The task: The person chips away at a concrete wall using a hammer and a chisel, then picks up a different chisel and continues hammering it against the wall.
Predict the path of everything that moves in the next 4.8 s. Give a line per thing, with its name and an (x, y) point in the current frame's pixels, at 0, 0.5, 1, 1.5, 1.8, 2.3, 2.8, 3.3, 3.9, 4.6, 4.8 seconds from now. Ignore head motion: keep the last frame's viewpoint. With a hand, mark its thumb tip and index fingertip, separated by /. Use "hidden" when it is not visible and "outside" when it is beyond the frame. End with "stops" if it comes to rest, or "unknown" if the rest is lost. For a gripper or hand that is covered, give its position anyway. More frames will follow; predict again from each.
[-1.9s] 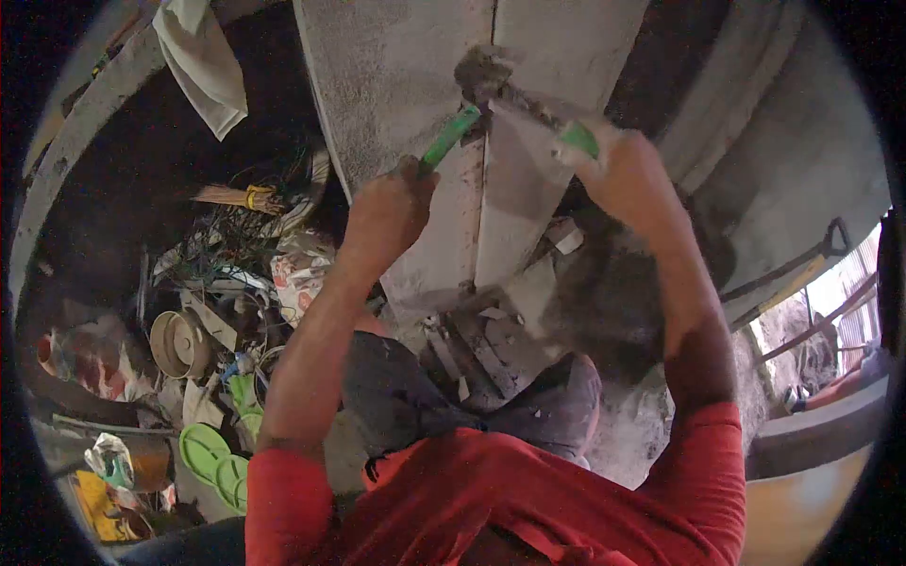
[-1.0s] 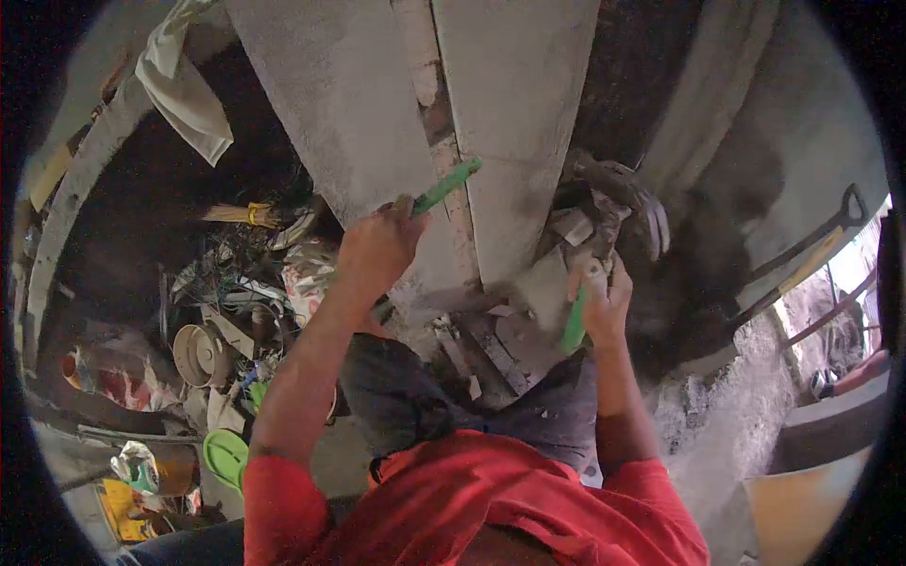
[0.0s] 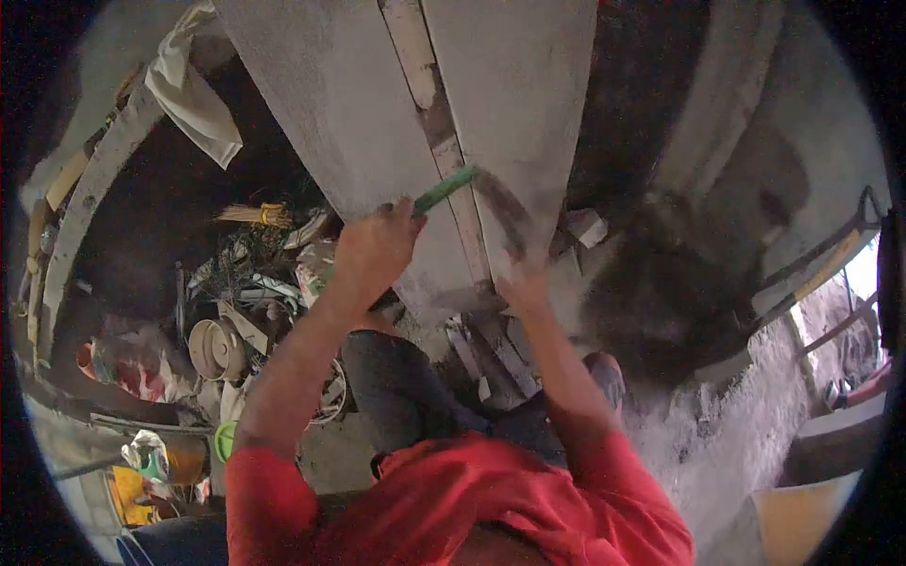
claw hammer with green handle: (515, 248) (526, 239) (547, 236) (558, 238) (608, 193) (556, 218) (538, 218) (641, 320) (654, 305) (650, 313) (653, 351)
slim green chisel: (432, 197) (433, 194) (435, 198) (436, 198) (416, 170) (426, 170) (426, 171) (383, 251) (451, 296) (512, 335) hidden
left hand: (417, 224)/(403, 214) (419, 214)/(402, 200) (420, 217)/(406, 205) (421, 225)/(405, 216) (402, 200)/(388, 196) (407, 200)/(394, 187) (406, 207)/(395, 191) (359, 288)/(355, 289) (355, 376)/(353, 372) (470, 240)/(470, 225) (488, 236)/(488, 220)
right hand: (506, 265)/(513, 258) (507, 246)/(515, 235) (526, 237)/(530, 229) (536, 239)/(545, 233) (597, 211)/(598, 195) (550, 224)/(548, 220) (528, 227)/(540, 210) (621, 328)/(626, 316) (657, 320)/(670, 312) (631, 309)/(635, 307) (654, 352)/(655, 358)

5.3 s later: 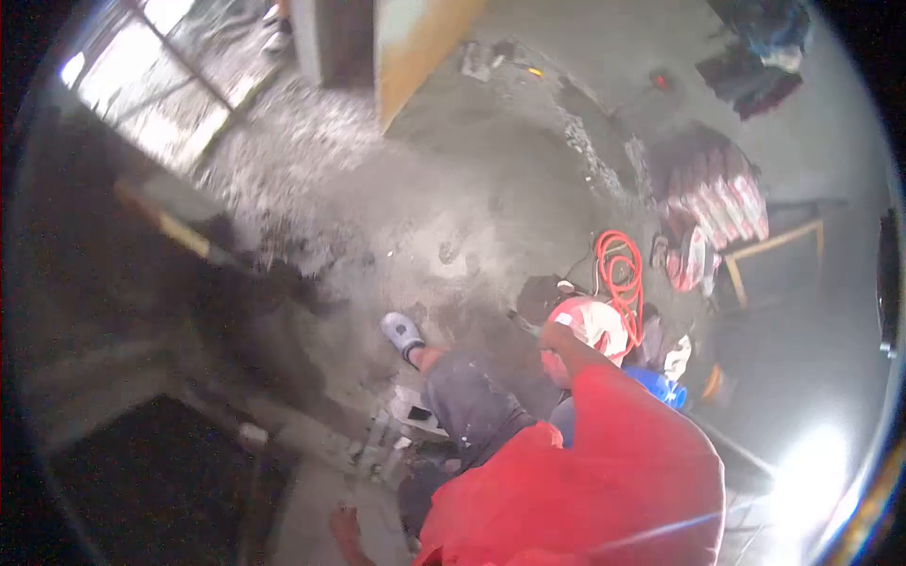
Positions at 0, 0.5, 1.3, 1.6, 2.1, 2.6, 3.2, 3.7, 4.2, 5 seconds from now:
claw hammer with green handle: (430, 412) (567, 416) (568, 261) (566, 225) (617, 153) (581, 112) (593, 87) (621, 89) (658, 132) (571, 140)
chisel with yellow hand guard: hidden (532, 71) (532, 71) (532, 71) (532, 71) (534, 74) (518, 70) (608, 69) (640, 114) (561, 157)
left hand: (355, 505)/(348, 507) (311, 299)/(303, 299) (338, 130)/(332, 135) (452, 46)/(455, 46) (517, 47)/(510, 46) (540, 70)/(536, 71) (525, 68)/(523, 67) (619, 65)/(618, 65) (660, 111)/(657, 113) (663, 204)/(660, 203)
right hand: (540, 341)/(546, 337) (571, 425)/(568, 425) (559, 269)/(559, 274) (571, 231)/(571, 238) (615, 148)/(613, 153) (577, 105)/(577, 105) (594, 76)/(591, 77) (622, 77)/(615, 81) (663, 114)/(652, 124) (582, 150)/(576, 151)

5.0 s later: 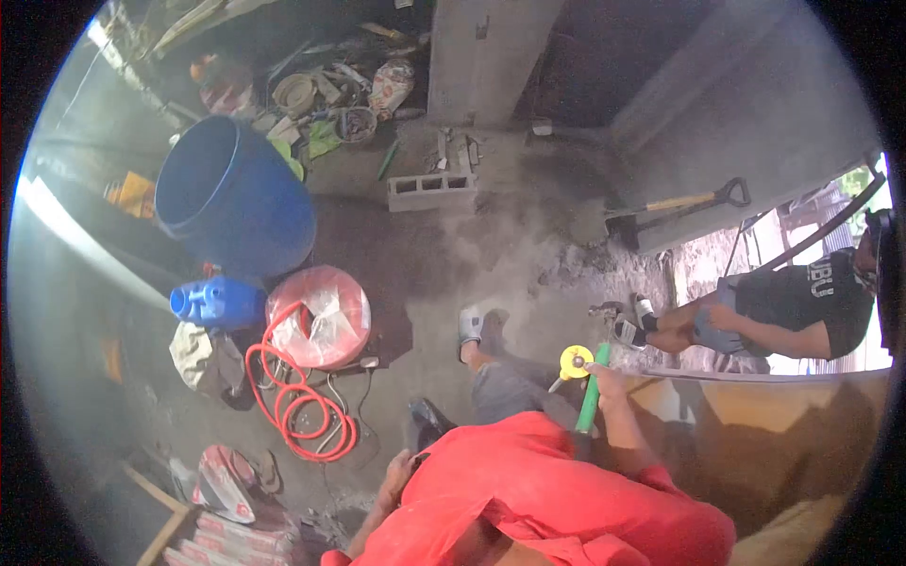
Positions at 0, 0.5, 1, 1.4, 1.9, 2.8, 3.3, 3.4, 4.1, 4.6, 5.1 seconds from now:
claw hammer with green handle: (603, 354) (566, 316) (536, 201) (506, 230) (502, 168) (522, 150) (501, 175) (498, 180) (494, 204) (496, 201) (508, 170)
chisel with yellow hand guard: (573, 365) (541, 259) (472, 154) (387, 164) (390, 135) (444, 30) (410, 107) (408, 113) (400, 107) (400, 110) (418, 117)
hollow concrete block: (432, 191) (432, 191) (432, 191) (432, 191) (432, 191) (432, 191) (432, 191) (432, 191) (442, 185) (453, 167) hidden
left hand: (416, 453)/(415, 456) (444, 290)/(436, 278) (463, 143)/(465, 139) (387, 149)/(383, 154) (398, 122)/(390, 129) (456, 36)/(453, 37) (417, 105)/(410, 103) (413, 106)/(404, 105) (406, 108)/(399, 105) (411, 117)/(404, 112) (424, 111)/(418, 103)
right hand: (587, 362)/(586, 362) (561, 249)/(558, 251) (527, 169)/(530, 173) (496, 179)/(506, 188) (504, 125)/(507, 134) (529, 124)/(533, 130) (505, 153)/(500, 162) (500, 163)/(506, 171) (464, 200)/(461, 215) (495, 195)/(497, 202) (513, 164)/(510, 165)

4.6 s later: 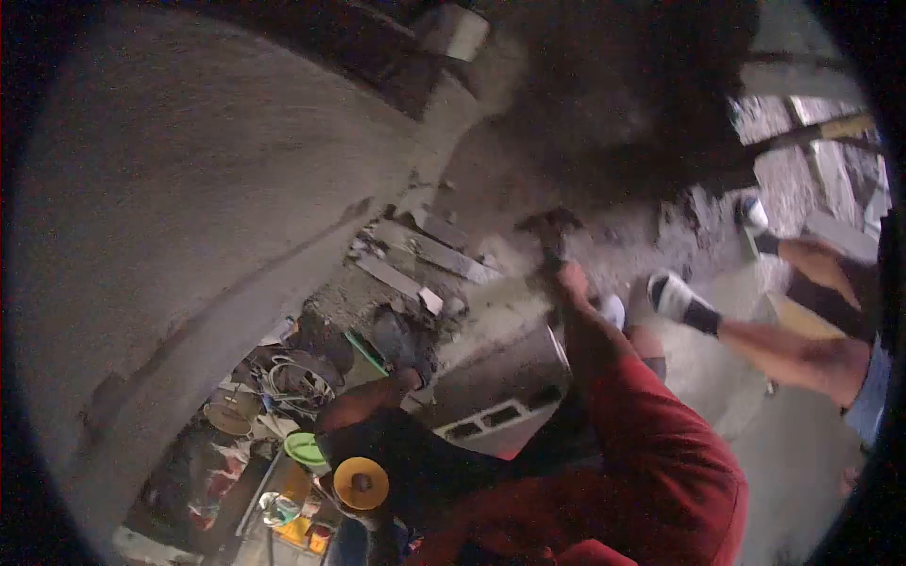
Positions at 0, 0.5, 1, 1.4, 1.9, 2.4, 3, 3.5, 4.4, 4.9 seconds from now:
claw hammer with green handle: (561, 262) (521, 193) (542, 299) (549, 467) hidden hidden hidden hidden hidden hidden
chisel with yellow hand guard: (361, 485) (366, 441) outside hidden hidden hidden hidden hidden hidden hidden
left hand: (373, 460)/(353, 456) (361, 433)/(334, 430) outside unknown
right hand: (554, 265)/(563, 263) (520, 180)/(514, 181) (511, 288)/(510, 261) (535, 491)/(536, 459) unknown

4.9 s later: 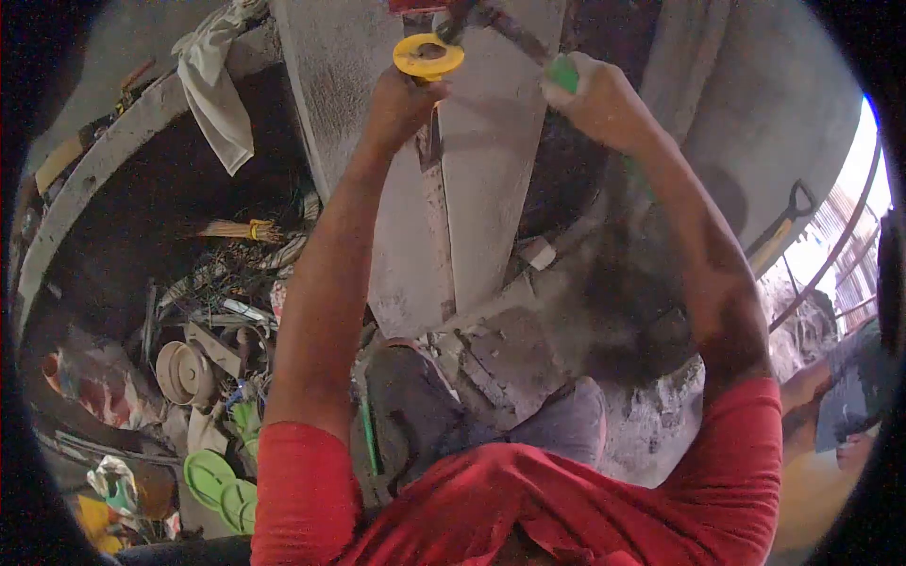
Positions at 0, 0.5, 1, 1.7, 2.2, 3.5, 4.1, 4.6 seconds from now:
claw hammer with green handle: (552, 64) (639, 41) (686, 5) (566, 34) (663, 22) (630, 168) (592, 183) (600, 189)
chisel with yellow hand guard: (428, 68) (432, 68) (431, 65) (428, 67) (432, 66) (489, 130) (482, 136) (491, 141)
left hand: (451, 87)/(439, 74) (448, 85)/(436, 68) (448, 78)/(434, 66) (445, 86)/(436, 71) (448, 84)/(433, 68) (497, 150)/(492, 126) (491, 162)/(484, 141) (494, 161)/(489, 139)
right hand: (569, 70)/(575, 59) (605, 38)/(609, 20) outside (569, 51)/(577, 32) (648, 14)/(651, 3) (614, 169)/(631, 154) (620, 190)/(622, 176) (630, 186)/(637, 167)

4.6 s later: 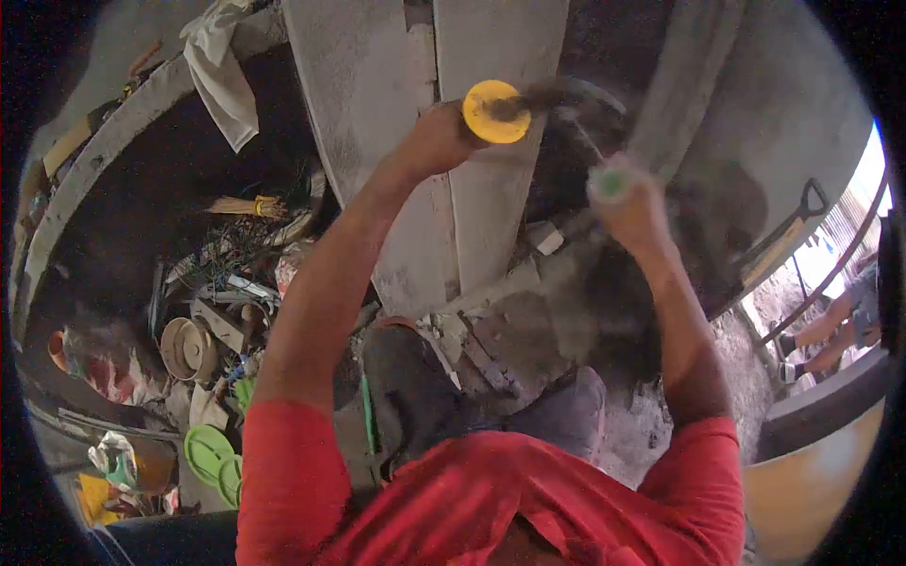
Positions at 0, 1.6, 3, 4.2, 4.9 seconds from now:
claw hammer with green handle: (600, 166) (594, 171) (722, 114) (644, 81) (744, 66)
chisel with yellow hand guard: (490, 116) (491, 120) (480, 96) (455, 77) (457, 75)
left hand: (491, 136)/(488, 114) (486, 133)/(487, 113) (487, 116)/(480, 90) (466, 94)/(461, 74) (471, 91)/(464, 76)
right hand: (631, 164)/(639, 144) (651, 169)/(662, 154) (685, 121)/(688, 104) (627, 88)/(634, 74) (707, 34)/(714, 18)

